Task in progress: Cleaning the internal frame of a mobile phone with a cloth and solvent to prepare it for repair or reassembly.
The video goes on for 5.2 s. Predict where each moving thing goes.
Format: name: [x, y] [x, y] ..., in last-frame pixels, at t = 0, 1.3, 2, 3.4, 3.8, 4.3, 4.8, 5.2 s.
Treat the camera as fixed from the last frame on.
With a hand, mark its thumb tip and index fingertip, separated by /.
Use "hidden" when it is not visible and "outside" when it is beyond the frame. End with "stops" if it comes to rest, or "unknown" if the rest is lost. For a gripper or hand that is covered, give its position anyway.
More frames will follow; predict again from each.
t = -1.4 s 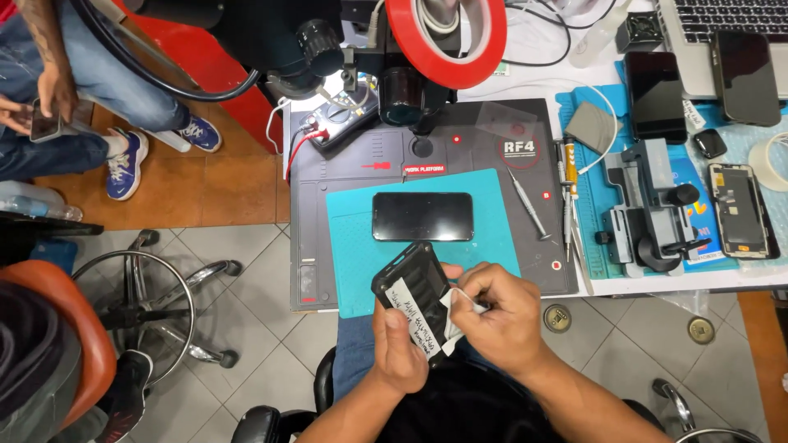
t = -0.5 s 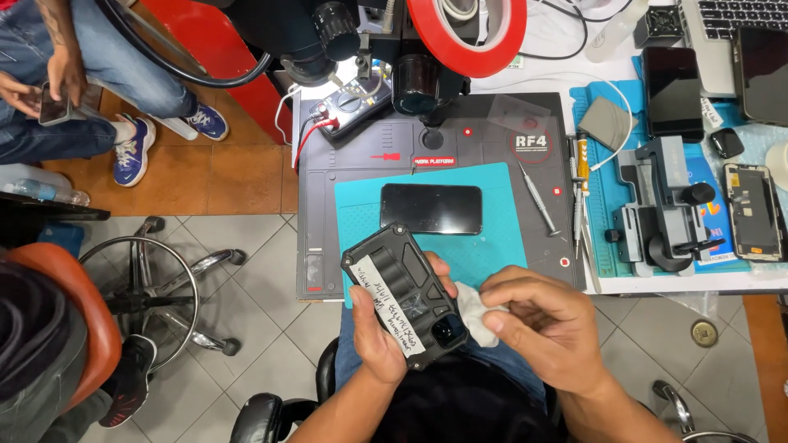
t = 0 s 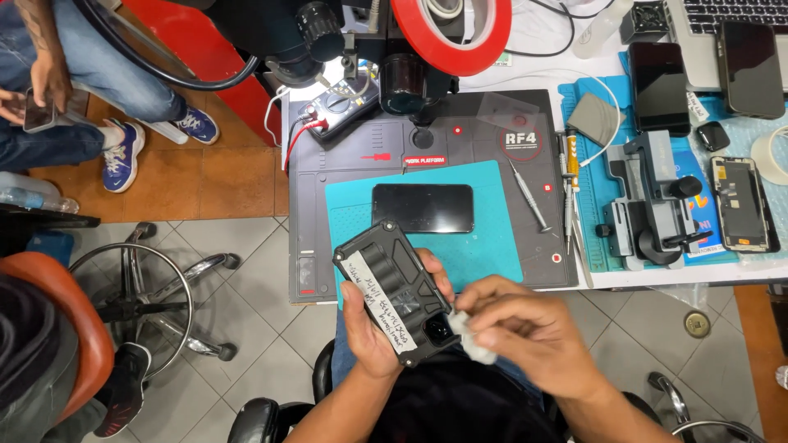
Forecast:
black phone case with white label: [396, 293] [392, 323] [385, 317] [395, 330] [391, 315] [411, 297] [419, 300] [425, 303]
white cleaning cloth: [472, 337] [462, 326] [455, 301] [462, 320] [468, 345] [468, 339] [471, 344] [477, 342]
left hand: [344, 288]/[427, 264] [431, 325]/[406, 300] [421, 313]/[396, 291] [435, 333]/[423, 312] [421, 340]/[417, 312] [435, 333]/[431, 283] [443, 340]/[449, 313] [445, 335]/[452, 317]
right hand: [478, 334]/[471, 325] [467, 309]/[471, 300] [479, 303]/[471, 284] [473, 312]/[484, 318] [467, 334]/[482, 338] [461, 333]/[469, 336] [468, 332]/[482, 334] [468, 333]/[484, 339]

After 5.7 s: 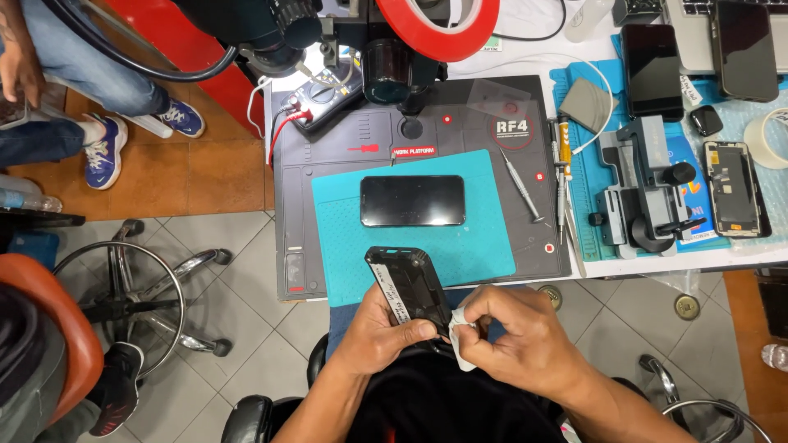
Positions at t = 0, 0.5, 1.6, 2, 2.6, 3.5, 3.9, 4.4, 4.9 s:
black phone case with white label: [410, 294] [412, 301] [408, 296] [412, 299] [410, 299] [412, 307] [416, 309] [409, 314] [407, 319]
white cleaning cloth: [462, 337] [477, 312] [463, 316] [484, 325] [464, 326] [470, 338] [477, 342] [466, 338] [464, 316]
left hand: [434, 325]/[434, 304] [435, 333]/[440, 314] [436, 327]/[440, 306] [435, 331]/[439, 308] [437, 335]/[440, 314] [434, 338]/[421, 307] [432, 339]/[425, 305] [438, 344]/[429, 313] [438, 336]/[415, 313]
right hand: [460, 321]/[473, 327] [476, 309]/[483, 306] [460, 314]/[469, 320] [493, 329]/[489, 316] [460, 325]/[478, 332] [469, 349]/[472, 339] [474, 352]/[480, 345] [466, 338]/[473, 342] [463, 324]/[464, 325]

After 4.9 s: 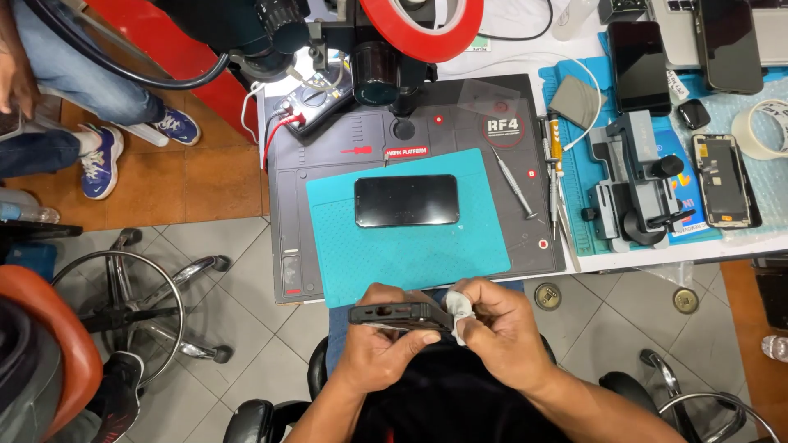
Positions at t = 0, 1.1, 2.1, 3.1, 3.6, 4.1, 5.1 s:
black phone case with white label: [403, 317] [399, 304] [412, 328] [416, 332] [426, 341] [415, 333] [421, 329]
white cleaning cloth: [459, 314] [453, 335] [460, 343] [455, 322] [467, 315] [456, 336] [473, 326]
left hand: [433, 334]/[410, 311] [428, 334]/[428, 313] [431, 342]/[424, 300] [442, 335]/[441, 321] [450, 340]/[451, 330] [443, 334]/[442, 323] [448, 335]/[443, 322]
right hand: [458, 321]/[459, 323] [447, 329]/[452, 328] [450, 344]/[459, 341] [449, 326]/[457, 326] [460, 311]/[475, 316] [465, 339]/[455, 322] [474, 320]/[481, 322]

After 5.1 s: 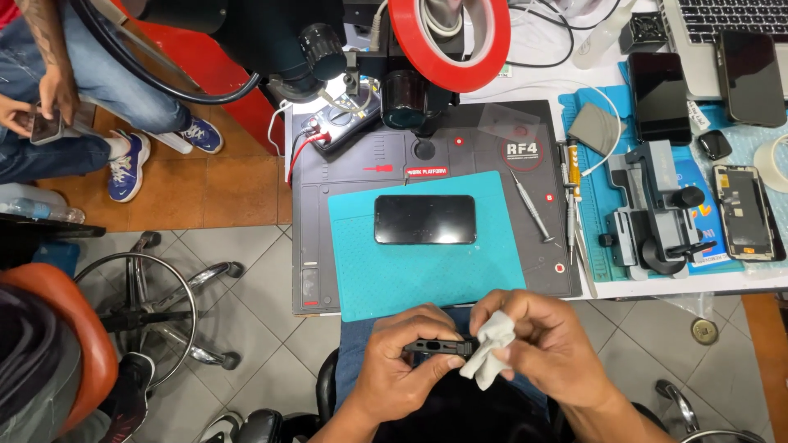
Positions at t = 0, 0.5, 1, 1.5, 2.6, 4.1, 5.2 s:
black phone case with white label: [438, 349] [436, 356] [388, 362] [383, 342] [399, 304] [384, 310] [392, 339]
white cleaning cloth: [490, 348] [473, 361] [481, 341] [449, 368] [399, 338] [489, 319] [421, 376]
left hand: [466, 356]/[460, 343] [459, 357]/[456, 353] [336, 313]/[361, 294] [290, 293]/[369, 251] [353, 311]/[419, 242] [311, 295]/[403, 232] [347, 401]/[402, 272]
right hand: [491, 343]/[498, 345] [470, 356]/[482, 358] [489, 346]/[489, 340] [451, 377]/[446, 374] [421, 344]/[406, 341] [496, 328]/[493, 315] [433, 378]/[421, 374]

